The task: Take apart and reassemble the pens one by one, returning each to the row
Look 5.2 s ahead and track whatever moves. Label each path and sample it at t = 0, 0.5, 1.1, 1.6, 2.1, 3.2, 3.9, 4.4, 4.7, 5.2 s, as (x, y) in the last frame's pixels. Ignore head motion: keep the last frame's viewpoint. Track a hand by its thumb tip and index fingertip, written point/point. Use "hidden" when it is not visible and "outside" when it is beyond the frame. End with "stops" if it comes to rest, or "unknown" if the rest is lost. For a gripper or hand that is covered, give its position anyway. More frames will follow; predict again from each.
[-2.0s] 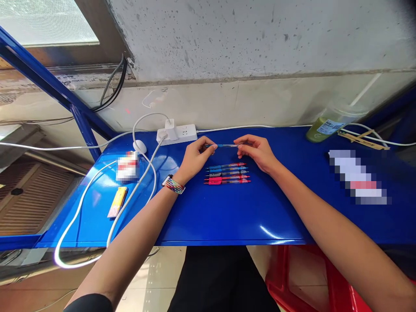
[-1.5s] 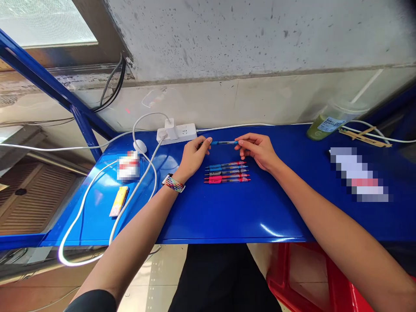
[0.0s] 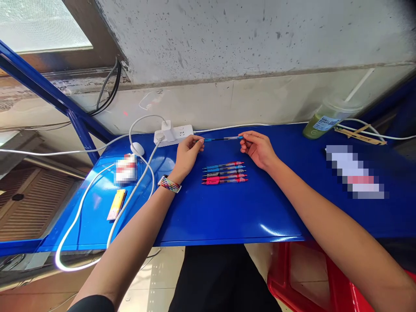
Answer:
left hand: (203, 140)/(204, 142) (201, 135)/(201, 147) (203, 136)/(201, 146) (212, 140)/(208, 147) (206, 139)/(210, 139) (211, 145)/(210, 141) stops

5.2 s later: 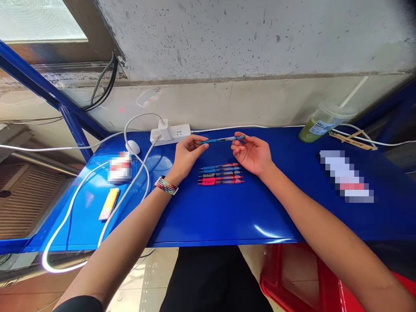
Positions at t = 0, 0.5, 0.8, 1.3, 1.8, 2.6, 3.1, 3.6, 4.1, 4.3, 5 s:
blue pen with clear barrel: (221, 140) (222, 139) (222, 140) (222, 141) (218, 143) (221, 162) stops
red pen with dark refill: (221, 183) (221, 183) (221, 183) (221, 183) (221, 183) (221, 183) (221, 183) (221, 183) (218, 189) (219, 188) (220, 166)
left hand: (211, 145)/(208, 141) (212, 147)/(209, 144) (213, 147)/(208, 144) (212, 147)/(208, 144) (208, 149)/(205, 144) (212, 161)/(212, 162) (211, 162)/(213, 164) (211, 160)/(213, 164) (211, 157)/(214, 163) (211, 156)/(214, 164) (206, 143)/(209, 151)
right hand: (242, 136)/(238, 133) (242, 137)/(240, 133) (244, 136)/(240, 133) (241, 136)/(240, 133) (231, 139)/(230, 138) (234, 160)/(232, 161) (235, 161)/(232, 162) (225, 167)/(227, 171) (213, 187)/(218, 194) (210, 191)/(216, 191) (217, 168)/(211, 169)

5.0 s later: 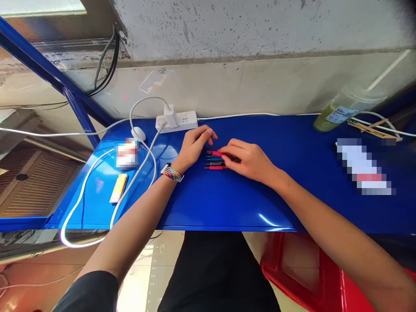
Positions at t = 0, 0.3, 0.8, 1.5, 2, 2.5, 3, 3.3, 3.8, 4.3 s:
red pen with dark refill: (228, 154) (230, 145) (226, 132) (224, 134) (229, 127) (228, 127) (230, 125) (230, 125) (230, 126) (232, 130)
left hand: (213, 130)/(217, 140) (224, 137)/(218, 142) (211, 122)/(208, 128) (209, 125)/(211, 130) (215, 124)/(212, 130) (215, 128)/(211, 130) (208, 125)/(206, 126) (205, 129)/(206, 124) (204, 130)/(206, 125) (213, 133)/(214, 130)
right hand: (224, 157)/(218, 157) (227, 144)/(225, 137) (239, 130)/(241, 133) (235, 134)/(240, 132) (241, 127)/(244, 128) (244, 127)/(246, 126) (254, 124)/(255, 124) (255, 125)/(255, 123) (256, 124)/(256, 125) (249, 126)/(250, 127)

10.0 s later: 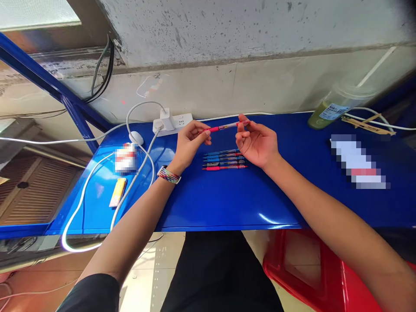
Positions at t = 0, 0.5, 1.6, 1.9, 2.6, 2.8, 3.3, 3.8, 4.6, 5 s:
red pen with dark refill: (227, 127) (227, 126) (224, 142) (224, 149) stops
left hand: (212, 131)/(208, 131) (212, 132)/(208, 131) (215, 144)/(217, 145) (216, 148)/(218, 149) (221, 148)/(221, 147) (219, 143)/(221, 146) (215, 140)/(219, 147) (213, 138)/(217, 145) (210, 136)/(214, 143) (210, 136)/(213, 142)
right hand: (247, 122)/(243, 116) (247, 119)/(243, 116) (237, 138)/(231, 137) (236, 144)/(233, 147) (235, 142)/(231, 145) (232, 138)/(227, 140) (229, 141)/(225, 146) (230, 142)/(227, 148) (215, 168)/(210, 171) (214, 178)/(213, 176)

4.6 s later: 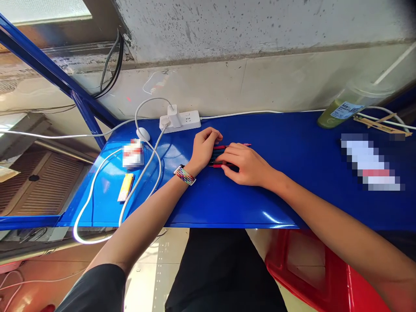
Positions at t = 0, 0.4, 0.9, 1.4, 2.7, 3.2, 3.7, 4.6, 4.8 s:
red pen with red refill: (228, 166) (229, 173) (232, 166) (235, 142) (229, 128) (231, 129) (232, 128) (231, 124) (233, 122)
left hand: (217, 133)/(221, 140) (217, 133)/(220, 139) (218, 131)/(221, 140) (231, 142)/(233, 140) (221, 130)/(220, 128) (224, 131)/(223, 132) (222, 127)/(220, 134) (214, 123)/(212, 128) (210, 124)/(210, 121)
right hand: (222, 165)/(217, 168) (221, 175)/(219, 173) (225, 165)/(221, 167) (232, 144)/(229, 143) (244, 129)/(242, 125) (242, 130)/(240, 126) (244, 127)/(243, 123) (249, 123)/(249, 120) (255, 119)/(254, 120)

